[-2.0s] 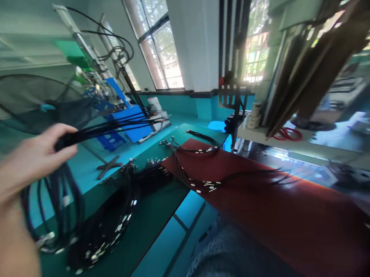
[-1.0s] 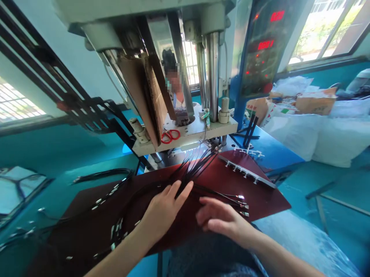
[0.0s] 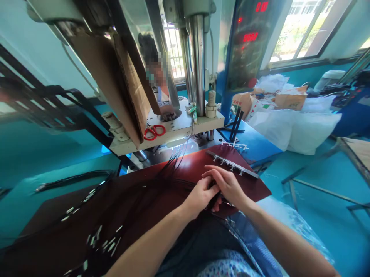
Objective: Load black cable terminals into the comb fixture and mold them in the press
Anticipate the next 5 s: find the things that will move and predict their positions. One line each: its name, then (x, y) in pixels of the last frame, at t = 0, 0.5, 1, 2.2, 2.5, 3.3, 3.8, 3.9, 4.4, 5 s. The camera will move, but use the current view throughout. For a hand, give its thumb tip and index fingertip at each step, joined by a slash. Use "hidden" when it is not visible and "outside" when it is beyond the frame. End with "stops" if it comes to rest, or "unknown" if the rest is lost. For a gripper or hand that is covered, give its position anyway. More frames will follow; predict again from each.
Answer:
black cable bundle with metal terminals: (182, 185) (181, 176) (179, 178) (175, 184) (178, 183) (179, 184) (178, 183) (176, 183) (183, 183) (185, 183)
metal comb fixture bar: (232, 164) (232, 164) (232, 164) (232, 164) (230, 166) (233, 169) (231, 169) (229, 168) (227, 164) (224, 165)
white plastic runner: (231, 165) (225, 161) (243, 145) hidden hidden hidden hidden hidden hidden hidden
left hand: (224, 182)/(222, 187) (211, 151)/(212, 151) (211, 154)/(211, 155) (219, 169)/(220, 175) (224, 179)/(217, 181) (225, 186)/(219, 187) (224, 185)/(217, 186) (222, 184)/(216, 185) (234, 184)/(228, 185) (234, 183)/(232, 185)
right hand: (213, 168)/(204, 167) (233, 167)/(233, 164) (251, 158)/(255, 160) (278, 185)/(271, 186) (252, 177)/(245, 169) (258, 187)/(256, 175) (261, 184)/(254, 176) (249, 182)/(243, 175) (238, 175)/(232, 170) (235, 177)/(231, 170)

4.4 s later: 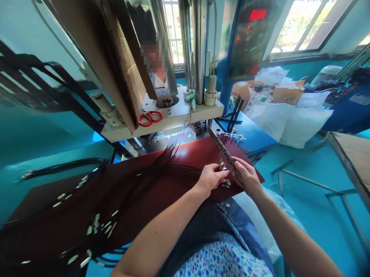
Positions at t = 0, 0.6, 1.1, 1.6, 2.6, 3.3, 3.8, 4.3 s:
metal comb fixture bar: (225, 152) (224, 152) (228, 151) (231, 147) (232, 146) (227, 148) (223, 146) (220, 146)
left hand: (230, 172)/(225, 173) (231, 171)/(229, 173) (225, 163)/(221, 165) (232, 164)/(229, 168) (225, 162)/(224, 169) (225, 161)/(224, 170) (224, 158)/(220, 164) (221, 159)/(218, 166)

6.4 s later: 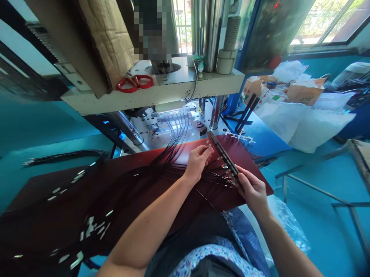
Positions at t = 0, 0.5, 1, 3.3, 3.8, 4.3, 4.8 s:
metal comb fixture bar: (225, 157) (226, 159) (225, 159) (212, 151) stops
metal comb fixture bar: (173, 114) (173, 114) (173, 114) hidden hidden (172, 117) (207, 129)
black cable bundle with molded ends: (168, 153) (168, 153) (168, 153) (169, 145) (163, 141) (177, 140) (202, 172)
left hand: (216, 149)/(214, 153) (219, 155)/(215, 158) (209, 146)/(208, 151) (180, 131)/(179, 130) (175, 125)/(176, 126) (186, 131)/(198, 131) (216, 170)/(210, 178)

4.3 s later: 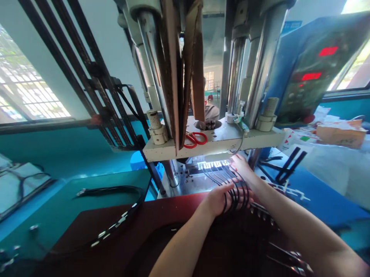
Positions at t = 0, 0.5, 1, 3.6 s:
metal comb fixture bar: (211, 165) (257, 186) (298, 192) hidden
black cable bundle with molded ends: (233, 199) (275, 252) outside (119, 193)
left hand: (233, 184)/(242, 183) (283, 247)/(276, 258) outside (141, 200)/(130, 201)
right hand: (230, 154)/(231, 159) (282, 172)/(283, 179) (324, 196)/(317, 202) (202, 256)/(195, 242)

